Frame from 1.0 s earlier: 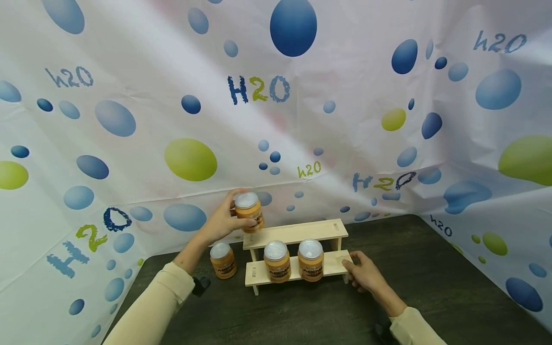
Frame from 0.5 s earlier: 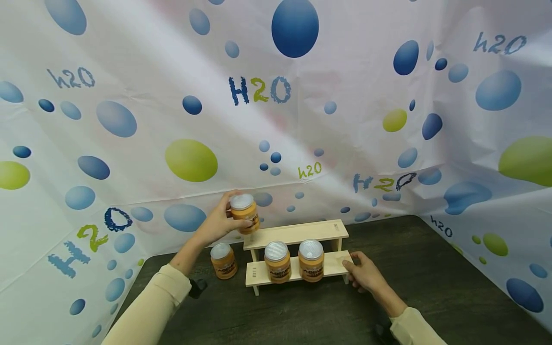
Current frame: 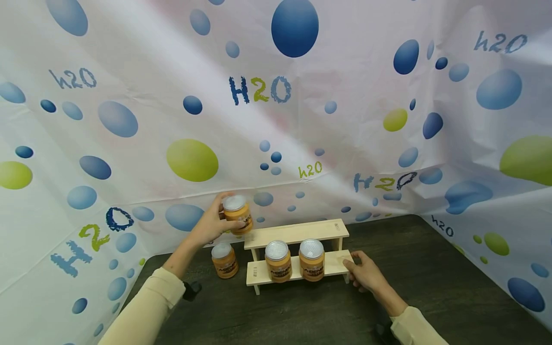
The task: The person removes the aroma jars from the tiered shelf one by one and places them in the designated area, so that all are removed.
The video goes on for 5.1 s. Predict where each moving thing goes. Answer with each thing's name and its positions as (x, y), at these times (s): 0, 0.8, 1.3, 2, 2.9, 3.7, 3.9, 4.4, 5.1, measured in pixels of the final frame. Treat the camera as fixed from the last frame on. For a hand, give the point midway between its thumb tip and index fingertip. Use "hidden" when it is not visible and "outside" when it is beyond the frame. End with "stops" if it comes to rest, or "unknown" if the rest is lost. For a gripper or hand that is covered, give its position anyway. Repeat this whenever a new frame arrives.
orange jar with white lid: (237, 215) (218, 224) (212, 228) (199, 236) (188, 248) (190, 261) stops
left hand: (238, 207) (219, 217) (210, 221) (198, 228) (187, 242) (189, 255) (189, 255) stops

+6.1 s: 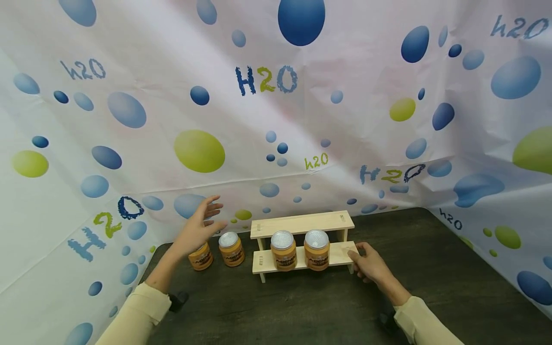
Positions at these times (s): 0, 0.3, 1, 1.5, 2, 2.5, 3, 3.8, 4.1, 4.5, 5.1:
left hand: (221, 208) (246, 205) (277, 224) (281, 236) (284, 243) (285, 244) (285, 245) (285, 245) (286, 245) (284, 244) (280, 242)

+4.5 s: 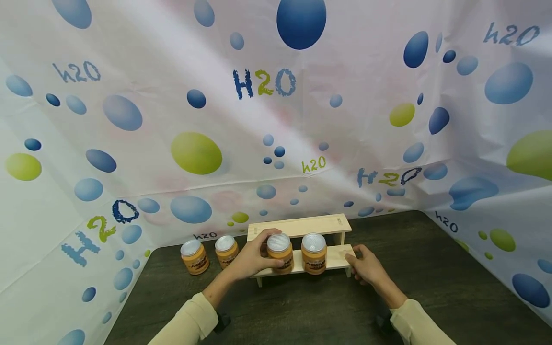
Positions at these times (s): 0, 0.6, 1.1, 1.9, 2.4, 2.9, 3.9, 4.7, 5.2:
orange jar with white lid: (279, 254) (275, 252) (274, 251) (270, 247) (268, 246) (264, 246) (257, 248) (250, 248) (247, 249)
left hand: (282, 247) (277, 245) (275, 244) (271, 240) (269, 240) (265, 239) (257, 240) (252, 240) (248, 241)

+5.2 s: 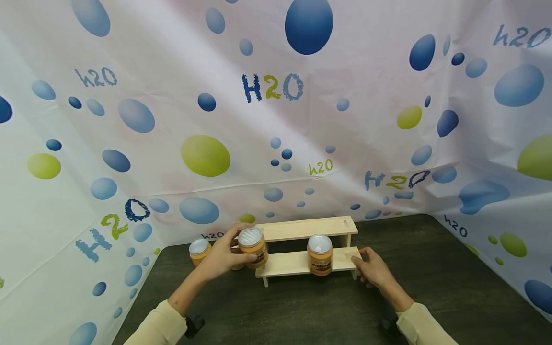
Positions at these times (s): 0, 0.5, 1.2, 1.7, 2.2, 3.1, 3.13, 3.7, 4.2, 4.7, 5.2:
orange jar with white lid: (254, 248) (247, 249) (240, 255) (235, 259) (231, 267) (230, 276) stops
left hand: (254, 241) (246, 243) (241, 249) (235, 252) (232, 259) (231, 269) (231, 269) (232, 271) (232, 272) (224, 262) (240, 244)

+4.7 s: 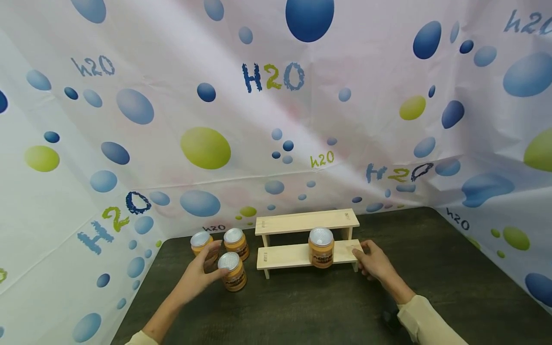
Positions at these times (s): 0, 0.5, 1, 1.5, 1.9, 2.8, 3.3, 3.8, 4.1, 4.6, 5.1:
left hand: (225, 255) (241, 237) (280, 228) (305, 237) (313, 239) (320, 241) stops

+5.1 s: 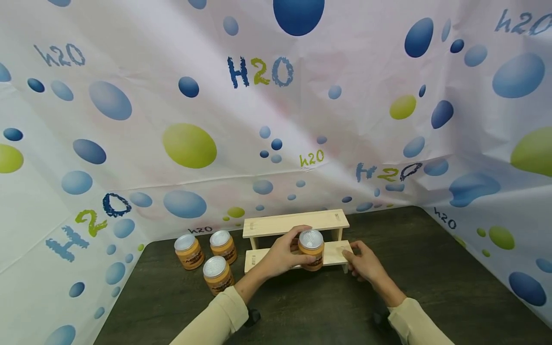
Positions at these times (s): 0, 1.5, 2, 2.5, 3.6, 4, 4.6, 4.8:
orange jar with white lid: (311, 250) (309, 249) (307, 247) (302, 244) (281, 233) (278, 231) (275, 229) (271, 229)
left hand: (313, 242) (312, 241) (308, 239) (303, 237) (283, 226) (280, 225) (275, 221) (271, 220)

